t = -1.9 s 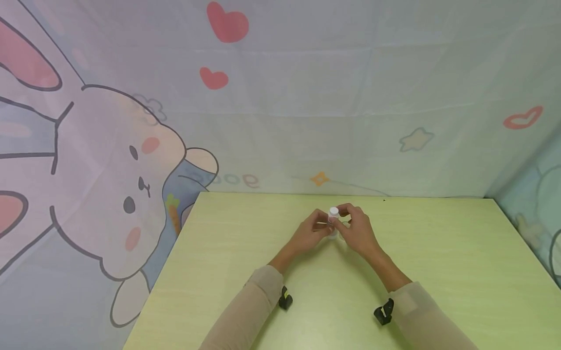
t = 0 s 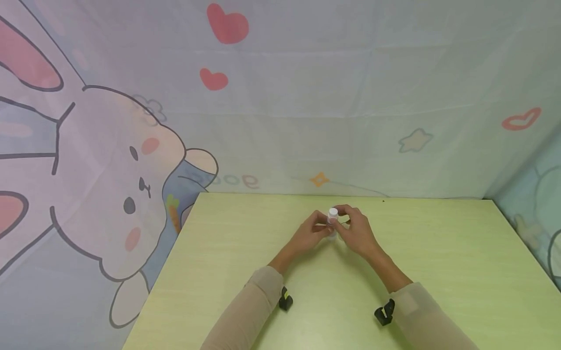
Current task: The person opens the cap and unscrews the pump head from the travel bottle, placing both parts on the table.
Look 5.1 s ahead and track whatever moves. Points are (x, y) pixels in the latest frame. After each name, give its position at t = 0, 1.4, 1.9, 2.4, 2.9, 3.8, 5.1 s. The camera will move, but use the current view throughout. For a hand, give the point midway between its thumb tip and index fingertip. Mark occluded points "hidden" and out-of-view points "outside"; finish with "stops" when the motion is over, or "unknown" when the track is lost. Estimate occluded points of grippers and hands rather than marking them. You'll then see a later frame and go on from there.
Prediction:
white pump head: (333, 215) (333, 214) (334, 211) (336, 209) (337, 209) (340, 212) (348, 217)
right hand: (327, 212) (328, 211) (329, 210) (331, 208) (332, 207) (335, 209) (342, 212)

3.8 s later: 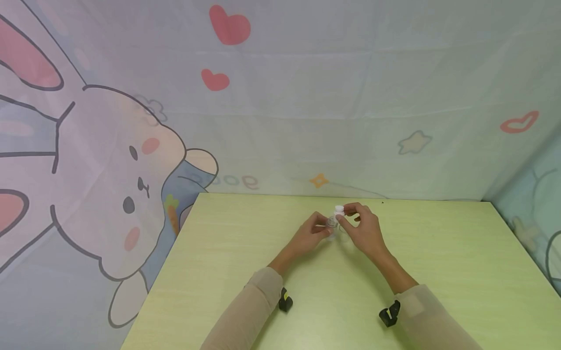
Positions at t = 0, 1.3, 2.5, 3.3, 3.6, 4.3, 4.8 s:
white pump head: (339, 213) (347, 218) (354, 222) (357, 226) (357, 228) (356, 232) (356, 234)
right hand: (334, 210) (341, 213) (349, 216) (352, 221) (352, 223) (351, 227) (351, 228)

